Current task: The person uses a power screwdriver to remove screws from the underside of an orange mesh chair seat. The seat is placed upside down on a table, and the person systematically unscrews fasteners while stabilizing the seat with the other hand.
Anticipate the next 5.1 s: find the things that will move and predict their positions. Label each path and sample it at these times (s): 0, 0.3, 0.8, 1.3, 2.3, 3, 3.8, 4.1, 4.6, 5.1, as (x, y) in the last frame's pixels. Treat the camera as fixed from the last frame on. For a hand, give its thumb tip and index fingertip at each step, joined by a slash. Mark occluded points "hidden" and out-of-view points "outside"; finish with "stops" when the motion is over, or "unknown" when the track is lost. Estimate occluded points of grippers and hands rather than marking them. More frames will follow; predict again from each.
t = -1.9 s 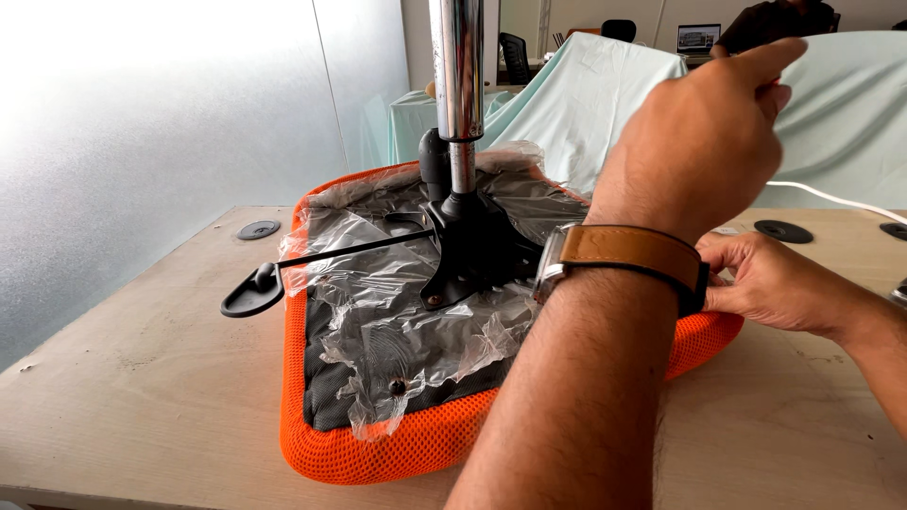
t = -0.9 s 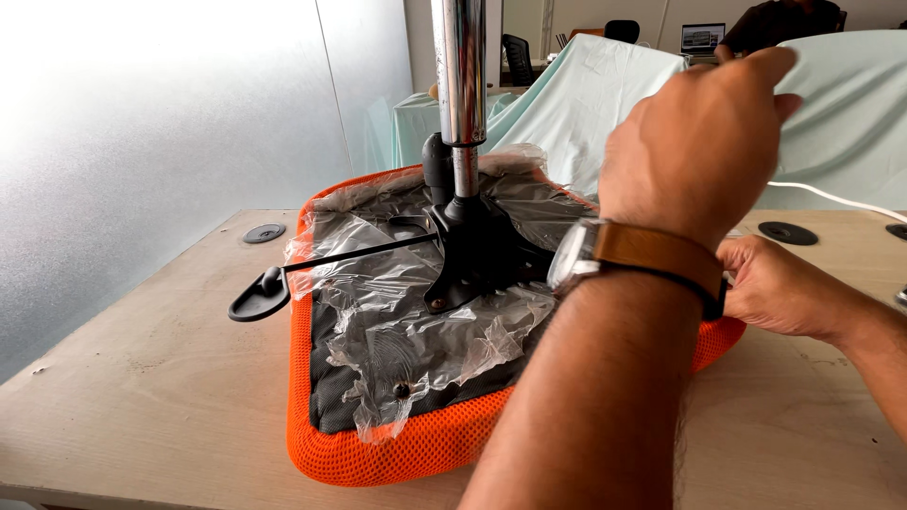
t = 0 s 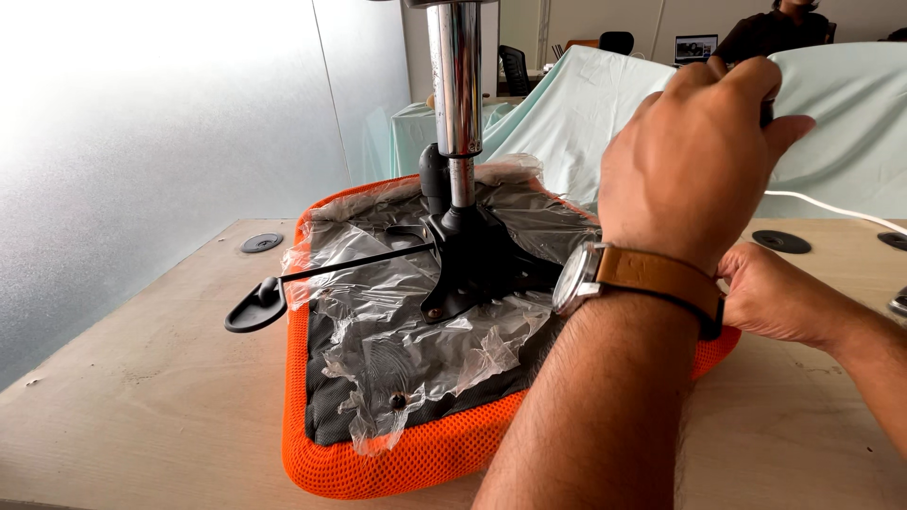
left hand: (799, 121)/(771, 81) (799, 103)/(816, 41) (775, 105)/(753, 66) (766, 120)/(774, 38) (766, 119)/(720, 116) (800, 101)/(764, 81) (768, 119)/(775, 52) (784, 116)/(747, 88) (790, 124)/(745, 92) (790, 119)/(766, 65)
right hand: (673, 311)/(673, 302) (669, 306)/(659, 274) (671, 311)/(668, 297) (678, 306)/(678, 293) (677, 301)/(673, 298) (677, 303)/(680, 298) (677, 308)/(660, 272) (672, 310)/(665, 294) (675, 310)/(665, 288) (676, 307)/(670, 295)

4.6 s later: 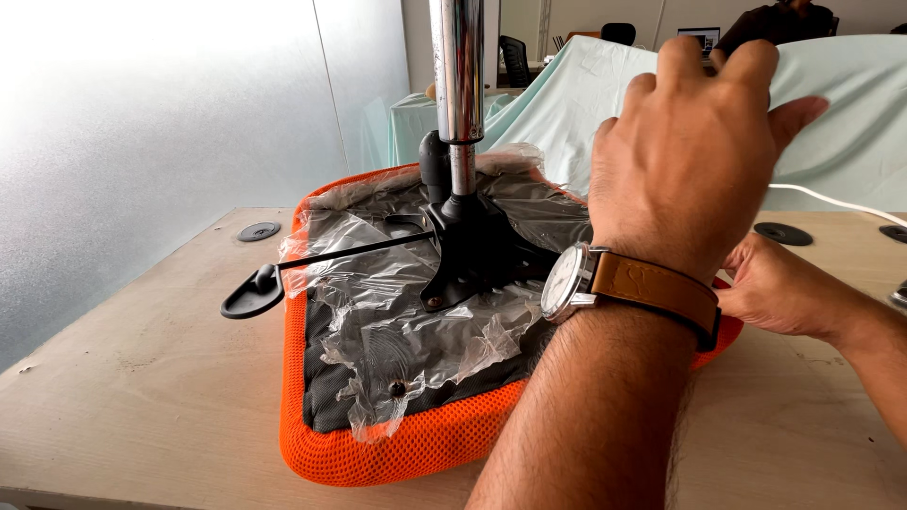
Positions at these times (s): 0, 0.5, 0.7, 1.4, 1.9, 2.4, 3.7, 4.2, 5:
left hand: (797, 113)/(751, 81) (797, 108)/(773, 53) (816, 96)/(818, 15) (784, 107)/(728, 77) (804, 101)/(743, 49) (775, 93)/(741, 20) (786, 82)/(738, 42) (746, 90)/outside (798, 86)/(768, 18)
right hand: (675, 303)/(666, 281) (677, 300)/(671, 288) (674, 297)/(679, 293) (679, 296)/(675, 289) (677, 295)/(682, 287) (683, 296)/(687, 286) (679, 296)/(675, 284) (673, 300)/(677, 292) (676, 302)/(665, 257)

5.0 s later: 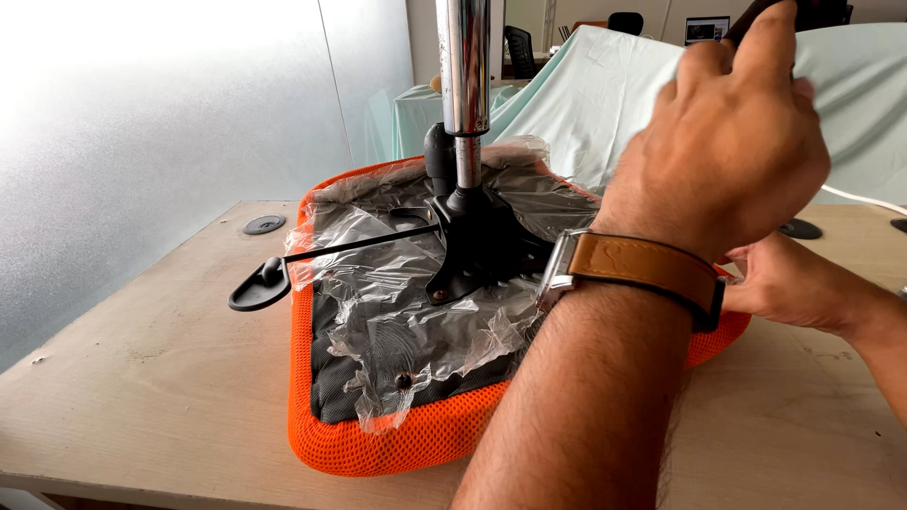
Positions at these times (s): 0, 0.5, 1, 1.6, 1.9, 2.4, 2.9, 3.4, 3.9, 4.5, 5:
black and red screwdriver: hidden hidden (763, 79) (748, 94) (774, 75) (770, 87) (758, 91) (775, 86) (782, 79) hidden hidden
left hand: (814, 77)/(783, 8) (785, 95)/(750, 6) (783, 100)/(758, 28) (789, 92)/(740, 72) (789, 76)/(777, 12) (786, 121)/(768, 44) (791, 112)/(740, 69) (814, 95)/(751, 66) (835, 95)/(767, 64) (799, 94)/(777, 2) (807, 66)/(782, 16)
right hand: (684, 298)/(674, 253) (683, 301)/(666, 275) (683, 297)/(679, 286) (685, 294)/(677, 281) (680, 289)/(683, 279) (686, 296)/(689, 283) (686, 290)/(679, 279) (681, 289)/(680, 268) (685, 305)/(677, 273) (679, 298)/(673, 267) (680, 294)/(671, 281)

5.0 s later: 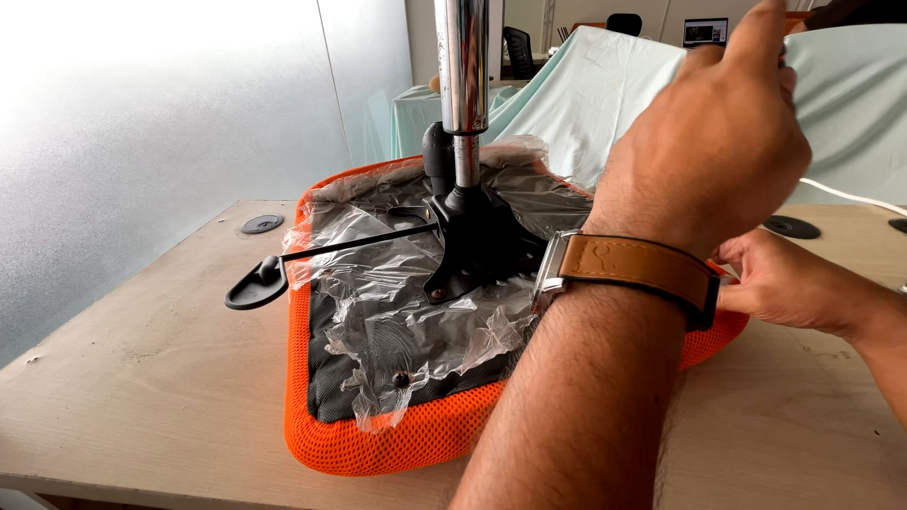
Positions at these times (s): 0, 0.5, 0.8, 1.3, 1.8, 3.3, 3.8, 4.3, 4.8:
black and red screwdriver: hidden (783, 74) hidden hidden hidden (822, 78) hidden hidden hidden
left hand: (809, 63)/(784, 13) (799, 80)/outside (826, 80)/(770, 22) (795, 74)/(794, 0) (804, 88)/outside (843, 86)/(831, 5) (857, 78)/(825, 32) (792, 117)/(789, 43) (796, 93)/outside
right hand: (679, 293)/(670, 280) (686, 286)/(679, 274) (674, 294)/(666, 240) (678, 292)/(677, 285) (681, 286)/(685, 279) (685, 302)/(677, 248) (684, 298)/(683, 272) (674, 296)/(674, 259) (687, 297)/(707, 288)

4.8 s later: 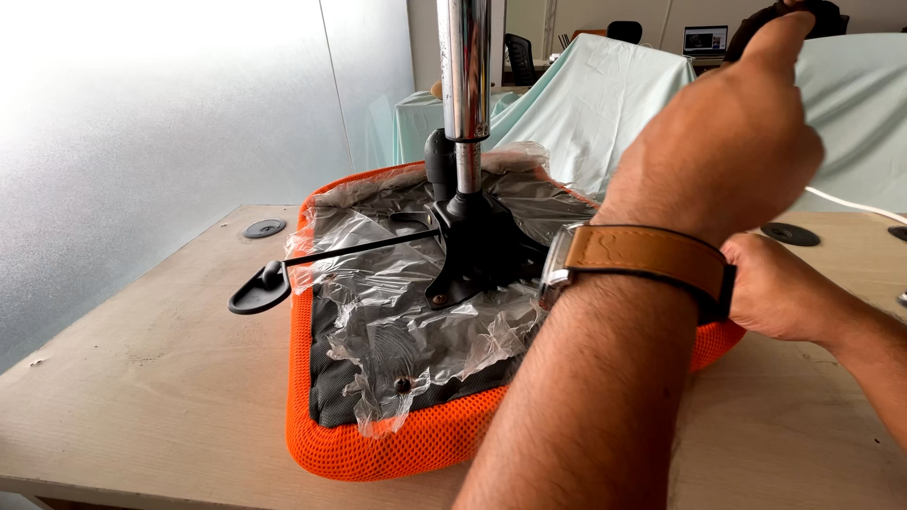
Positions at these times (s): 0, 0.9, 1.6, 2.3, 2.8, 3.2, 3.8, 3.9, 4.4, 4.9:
black and red screwdriver: hidden (776, 56) (548, 117) (484, 102) (500, 99) (511, 99) (516, 98) (512, 96) (488, 87) (476, 98)
orange mesh chair seat with chrome column: (490, 293) (490, 293) (490, 293) (490, 293) (490, 293) (490, 293) (508, 303) (508, 303) (500, 287) (491, 274)
small metal screw: hidden hidden hidden (552, 322) (544, 313) (537, 309) (527, 304) (526, 306) (538, 282) (547, 258)
left hand: (791, 100)/outside (776, 83)/(757, 26) (580, 15)/(552, 22) (504, 87)/(484, 64) (521, 108)/(496, 54) (533, 107)/(509, 63) (530, 108)/(512, 63) (523, 107)/(509, 64) (497, 95)/(476, 45) (490, 106)/(468, 58)
right hand: (686, 300)/(706, 291) (678, 286)/(666, 279) (601, 317)/(603, 304) (539, 333)/(559, 324) (533, 328)/(550, 315) (528, 313)/(524, 308) (514, 321)/(524, 309) (515, 321)/(524, 309) (527, 293)/(544, 281) (541, 268)/(548, 260)

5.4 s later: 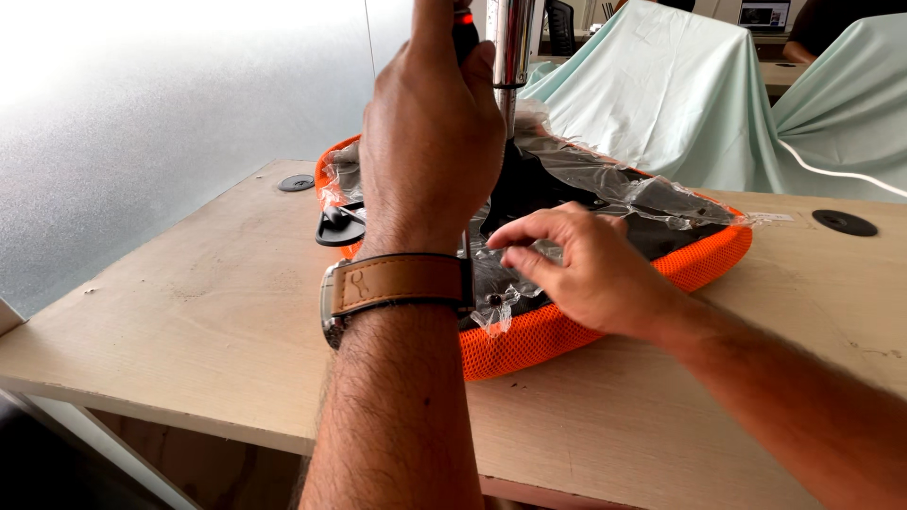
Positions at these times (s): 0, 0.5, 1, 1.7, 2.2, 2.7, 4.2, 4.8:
black and red screwdriver: (465, 42) (423, 58) (439, 62) (450, 62) (463, 64) (459, 44) (530, 50) (527, 118)
left hand: (477, 48)/(461, 1) (443, 65)/(419, 18) (457, 65)/(436, 19) (472, 67)/(452, 18) (485, 65)/(466, 7) (491, 33)/(468, 7) (542, 45)/(536, 13) (556, 48)/(559, 7)
right hand: (505, 255)/(492, 247) (479, 273)/(469, 259) (474, 288)/(473, 280) (465, 314)/(467, 312) (471, 310)/(471, 301) (497, 301)/(499, 300) (493, 305)/(496, 295) (487, 306)/(495, 299)

